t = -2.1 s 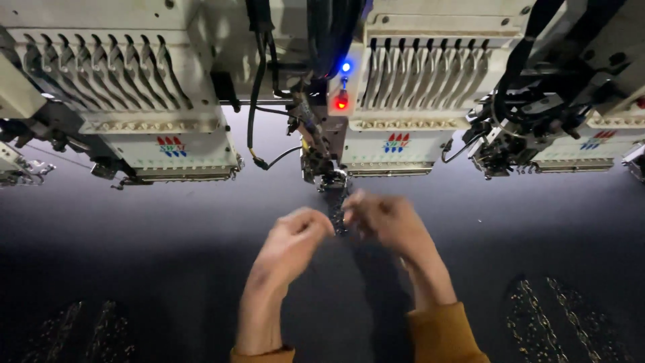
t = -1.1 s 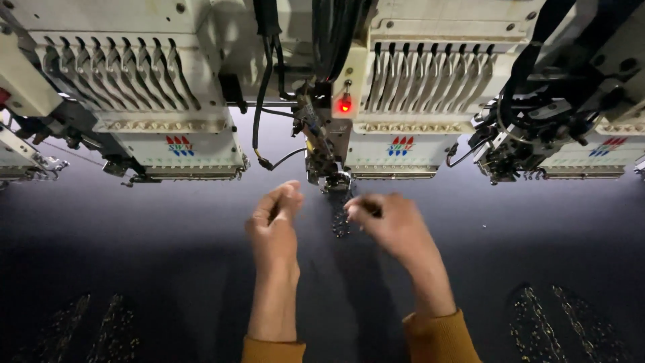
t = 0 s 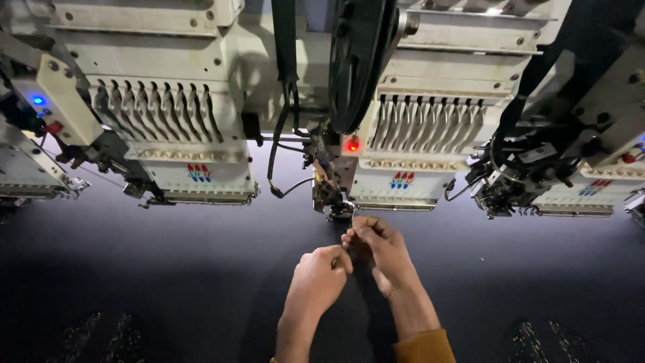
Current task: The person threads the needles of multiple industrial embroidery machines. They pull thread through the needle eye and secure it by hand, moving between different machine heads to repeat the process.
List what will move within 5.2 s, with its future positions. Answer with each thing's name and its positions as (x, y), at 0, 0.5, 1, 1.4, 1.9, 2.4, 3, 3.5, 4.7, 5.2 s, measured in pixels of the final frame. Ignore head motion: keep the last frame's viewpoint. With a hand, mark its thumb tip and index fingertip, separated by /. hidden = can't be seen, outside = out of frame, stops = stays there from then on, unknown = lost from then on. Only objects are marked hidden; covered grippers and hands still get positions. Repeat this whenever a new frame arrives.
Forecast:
thin black embroidery thread: (348, 240) (362, 258) (359, 241) (337, 249) (339, 233) (346, 240) (342, 242) (345, 236) (346, 220) (345, 219)
left hand: (333, 270)/(352, 275) (362, 240)/(371, 238) (351, 264)/(354, 269) (333, 247)/(341, 246) (328, 224)/(328, 223) (342, 229)/(340, 259) (335, 240)/(341, 249) (334, 221)/(336, 260) (323, 224)/(327, 253) (325, 223)/(327, 250)
right hand: (357, 225)/(354, 225) (359, 301)/(363, 305) (371, 212)/(366, 221) (336, 257)/(333, 267) (351, 237)/(348, 238) (351, 243)/(350, 244) (353, 245)/(349, 242) (354, 240)/(353, 241) (359, 219)/(363, 222) (362, 217)/(363, 222)

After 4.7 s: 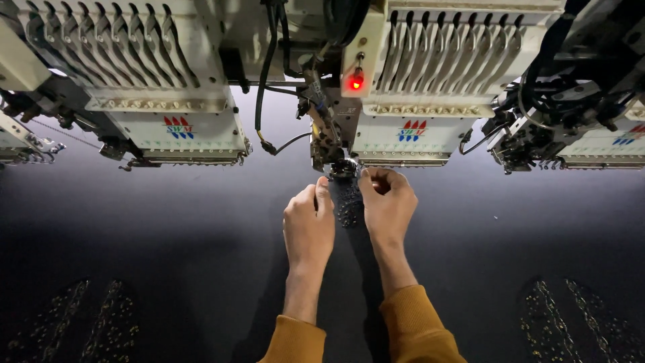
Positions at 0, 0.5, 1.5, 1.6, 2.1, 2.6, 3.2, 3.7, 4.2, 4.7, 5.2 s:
thin black embroidery thread: (347, 175) (346, 175) (357, 170) (358, 170) (358, 170) (358, 171) (358, 170) (359, 168) (356, 170) (321, 185) (312, 217)
left hand: (321, 179)/(327, 211) (323, 179)/(327, 208) (352, 179)/(350, 164) (351, 178)/(350, 164) (349, 179)/(351, 162) (349, 180)/(351, 163) (351, 180)/(350, 164) (355, 173)/(351, 167) (350, 180)/(347, 178) (272, 204)/(276, 208) (274, 233)/(276, 239)
right hand: (362, 174)/(366, 178) (365, 172)/(366, 177) (361, 170)/(366, 173) (364, 170)/(368, 174) (365, 168)/(369, 176) (365, 169)/(367, 177) (364, 170)/(368, 178) (365, 169)/(371, 176) (371, 169)/(369, 176) (378, 188)/(369, 171) (378, 190)/(357, 175)

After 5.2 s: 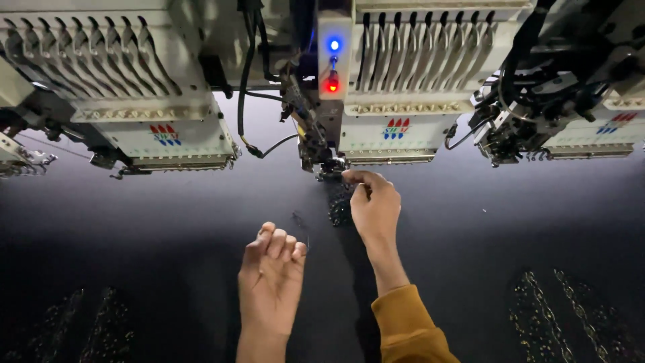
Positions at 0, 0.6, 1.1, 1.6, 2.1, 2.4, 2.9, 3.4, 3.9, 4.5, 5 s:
thin black embroidery thread: (299, 218) (303, 220) (338, 260) (338, 272) (330, 264) (331, 267) (329, 245) (325, 258) (324, 271) (239, 226) (226, 231)
left hand: (262, 235)/(265, 241) (305, 236)/(305, 234) (348, 316)/(350, 314) (344, 358)/(352, 356) (338, 355)/(345, 356) (335, 346)/(342, 344) (315, 311)/(317, 312) (310, 330)/(313, 327) (313, 362)/(318, 360) (137, 301)/(136, 290) (107, 313)/(103, 302)
right hand: (366, 188)/(345, 174) (366, 184)/(352, 171) (362, 184)/(358, 178) (360, 190)/(358, 176) (359, 202)/(356, 176) (354, 176)/(342, 172) (353, 175)/(344, 169) (350, 198)/(361, 178) (355, 195)/(369, 179) (359, 200)/(366, 177) (357, 184)/(358, 178)

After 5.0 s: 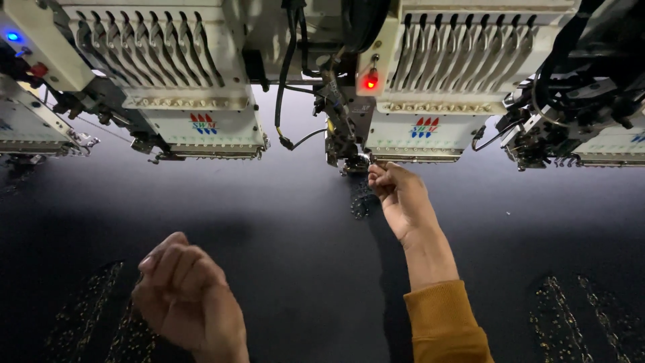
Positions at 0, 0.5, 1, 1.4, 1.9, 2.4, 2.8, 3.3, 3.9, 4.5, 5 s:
thin black embroidery thread: (257, 216) (366, 175) (366, 181) (349, 174) (366, 191) (376, 210) (365, 194) (365, 191) (365, 191) (373, 197) (379, 176)
left hand: (154, 282)/(148, 271) (336, 217)/(320, 202) (357, 191)/(348, 192) (315, 176)/(325, 184) (349, 217)/(352, 228) (377, 250)/(390, 265) (351, 217)/(349, 227) (354, 219)/(353, 230) (353, 216)/(351, 228) (375, 183)/(375, 185) (377, 172)/(375, 173)
right hand: (381, 179)/(383, 173) (378, 181)/(376, 173) (379, 191)/(373, 165) (381, 197)/(376, 167) (382, 177)/(379, 177) (378, 185)/(386, 200) (381, 172)/(378, 174) (374, 163)/(379, 172) (379, 167)/(379, 178) (374, 219)/(364, 216) (396, 177)/(393, 174)

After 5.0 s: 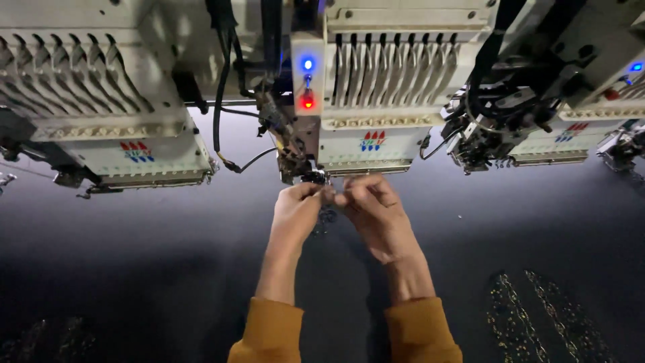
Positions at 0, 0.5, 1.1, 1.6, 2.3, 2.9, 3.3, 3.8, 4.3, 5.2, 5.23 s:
thin black embroidery thread: (332, 193) (330, 191) (327, 183) (325, 189) (311, 186) hidden hidden hidden (308, 204) (313, 235) (314, 234)
left hand: (330, 188)/(329, 189) (319, 181)/(320, 179) (318, 179)/(319, 177) (318, 182)/(319, 180) (285, 201)/(297, 209) (278, 245)/(267, 245) (294, 250)/(295, 260) (318, 291)/(332, 308) (244, 253)/(249, 256) (302, 266)/(308, 269) (304, 264)/(308, 268)
right hand: (346, 193)/(344, 190) (340, 207)/(339, 200) (347, 195)/(337, 180) (327, 193)/(321, 202) (460, 105)/(448, 120) outside outside outside (317, 214)/(307, 207) (321, 217)/(314, 217) (319, 220)/(313, 220)

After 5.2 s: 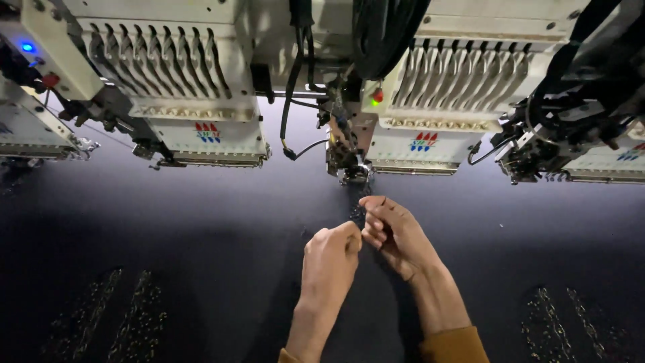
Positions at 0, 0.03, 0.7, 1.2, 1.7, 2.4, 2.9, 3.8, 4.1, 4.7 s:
thin black embroidery thread: (361, 220) (362, 220) (361, 223) (357, 213) (339, 225) (344, 216) (342, 221) (339, 224) (368, 183) (374, 179)
left hand: (347, 248)/(353, 251) (348, 246)/(353, 250) (342, 218)/(342, 208) (350, 218)/(351, 214) (330, 227)/(334, 236) (302, 219)/(299, 210) (336, 206)/(332, 249) (330, 210)/(328, 231) (331, 207)/(328, 229) (335, 211)/(332, 229)
right hand: (370, 204)/(363, 204) (368, 206)/(362, 206) (367, 239)/(365, 244) (378, 260)/(378, 256) (344, 222)/(323, 258) (353, 216)/(346, 216) (346, 225)/(337, 225) (351, 224)/(345, 220) (372, 183)/(375, 185) (380, 182)/(382, 185)

